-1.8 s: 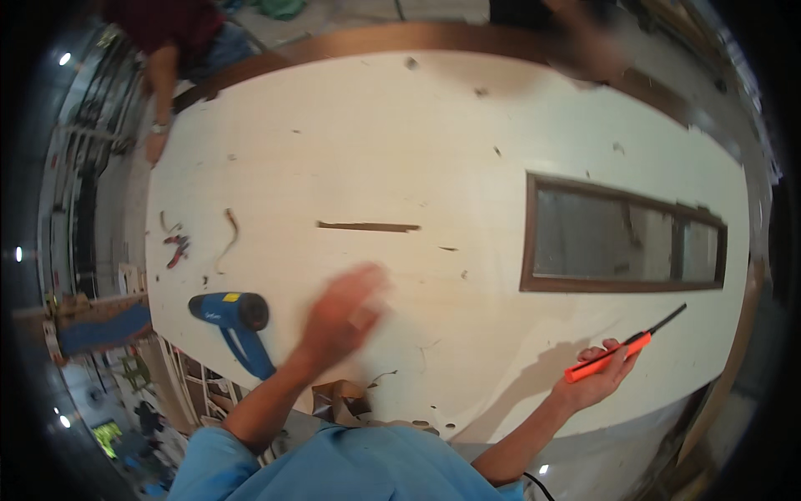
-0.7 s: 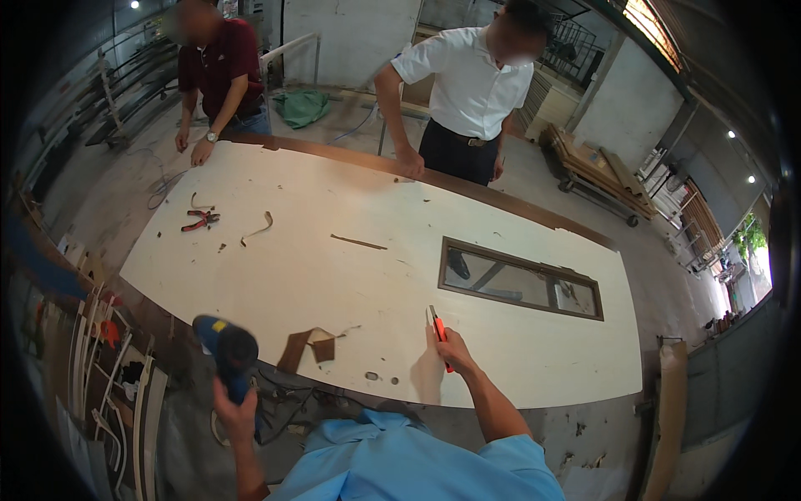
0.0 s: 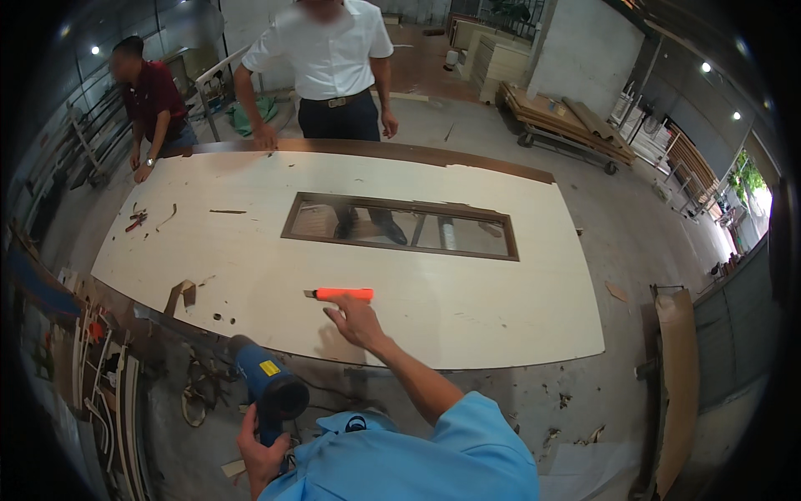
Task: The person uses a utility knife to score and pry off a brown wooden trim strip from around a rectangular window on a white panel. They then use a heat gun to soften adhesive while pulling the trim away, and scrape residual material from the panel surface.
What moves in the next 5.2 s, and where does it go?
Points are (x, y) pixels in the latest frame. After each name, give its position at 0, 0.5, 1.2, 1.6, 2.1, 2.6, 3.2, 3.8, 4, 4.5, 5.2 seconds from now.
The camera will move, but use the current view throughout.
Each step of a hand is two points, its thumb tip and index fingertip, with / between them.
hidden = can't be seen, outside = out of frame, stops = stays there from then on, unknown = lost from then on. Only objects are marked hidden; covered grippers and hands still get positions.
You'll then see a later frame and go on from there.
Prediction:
blue heat gun with black cord: (270, 378) (519, 434) (691, 269) (735, 228) (708, 216) (660, 185) (604, 163) (585, 150) (577, 149) (572, 140) (573, 148)
left hand: (285, 437)/(257, 403) (505, 478)/(487, 448) (630, 395)/(620, 392) (594, 438)/(595, 439) (712, 342)/(713, 340) (557, 276)/(550, 275) (599, 192)/(581, 189) (578, 186)/(569, 181) (563, 179)/(558, 174) (563, 175)/(558, 165) (572, 172)/(558, 167)
right hand: (329, 314)/(330, 299) (496, 451)/(479, 436) (697, 266)/(686, 269) (714, 228)/(710, 224) (707, 206)/(701, 201) (646, 194)/(630, 195) (600, 189)/(583, 193) (583, 174)/(566, 181) (579, 168)/(562, 174) stops

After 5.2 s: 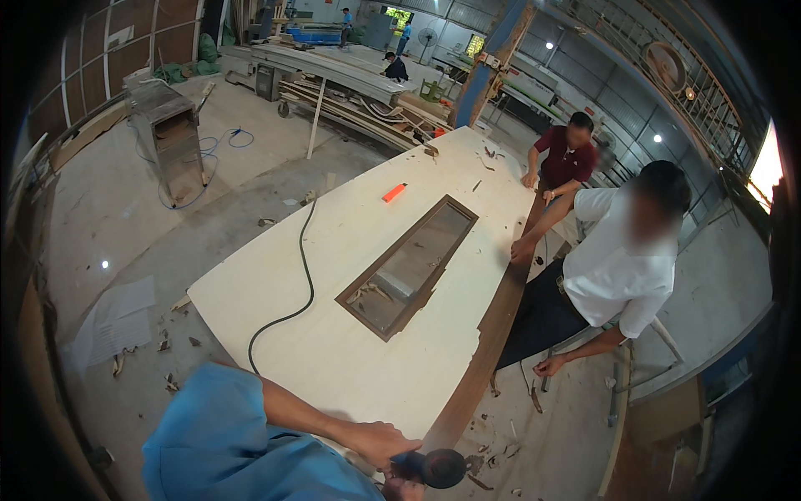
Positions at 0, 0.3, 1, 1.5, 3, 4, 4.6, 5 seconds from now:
blue heat gun with black cord: (436, 468) (438, 452) (383, 463) (389, 473) (387, 446) (409, 482) stops
left hand: (393, 470)/(418, 453) (399, 470)/(410, 454) (355, 458)/(368, 444) (361, 468)/(374, 459) (351, 443)/(365, 433) (369, 472)/(386, 465) (366, 472)/(383, 465) (362, 469)/(379, 461)
right hand: (402, 462)/(412, 443) (391, 482)/(405, 455) outside outside outside/(407, 497) outside/(411, 500) (418, 500)/(410, 494) (418, 500)/(411, 495)

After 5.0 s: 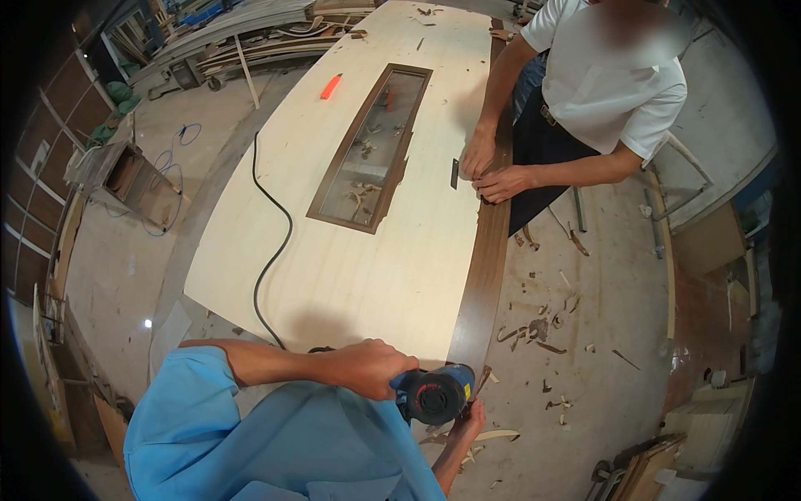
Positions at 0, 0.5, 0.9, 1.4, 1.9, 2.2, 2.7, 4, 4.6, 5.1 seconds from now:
blue heat gun with black cord: (439, 393) (436, 394) (410, 384) (420, 379) (420, 383) (414, 378) (417, 376) (415, 348) (413, 345) (412, 340)
left hand: (387, 393)/(405, 377) (387, 396)/(402, 381) (367, 391)/(386, 375) (378, 386)/(389, 373) (379, 387)/(388, 375) (376, 386)/(383, 374) (379, 387)/(385, 374) (369, 359)/(385, 345) (367, 356)/(382, 343) (362, 351)/(379, 337)
right hand: (481, 399)/(474, 394) (482, 400)/(474, 394) (473, 404)/(467, 396) (474, 412)/(468, 406) (475, 413)/(472, 408) (473, 412)/(469, 407) (467, 417)/(470, 413) (469, 422)/(467, 419) (460, 413)/(466, 410) (457, 412)/(462, 410)

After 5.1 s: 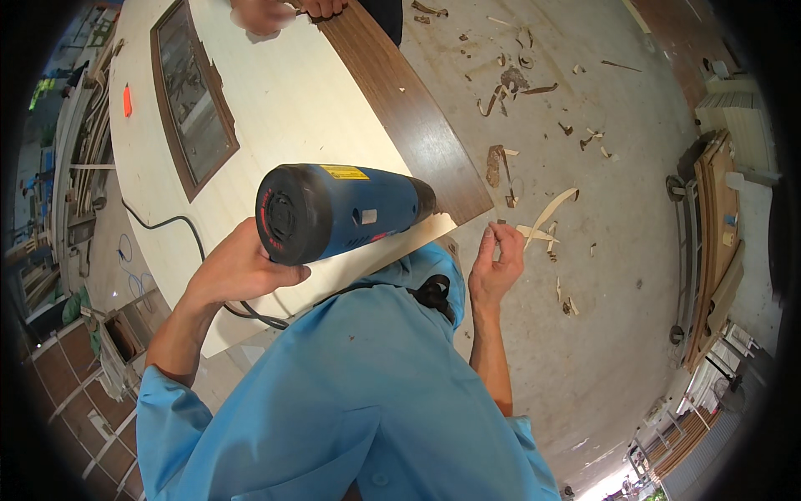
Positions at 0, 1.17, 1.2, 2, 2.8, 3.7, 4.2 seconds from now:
blue heat gun with black cord: (344, 210) (341, 210) (340, 209) (323, 185) (280, 233) (321, 240) (311, 232)
left hand: (300, 280)/(307, 243) (303, 283)/(307, 255) (303, 282)/(307, 254) (292, 268)/(298, 237) (252, 304)/(255, 277) (282, 303)/(281, 264) (273, 301)/(273, 262)
right hand: (488, 233)/(492, 225) (488, 235)/(492, 228) (489, 236)/(493, 229) (455, 223)/(464, 212) (439, 210)/(462, 164) (444, 220)/(462, 210) (438, 215)/(453, 211)

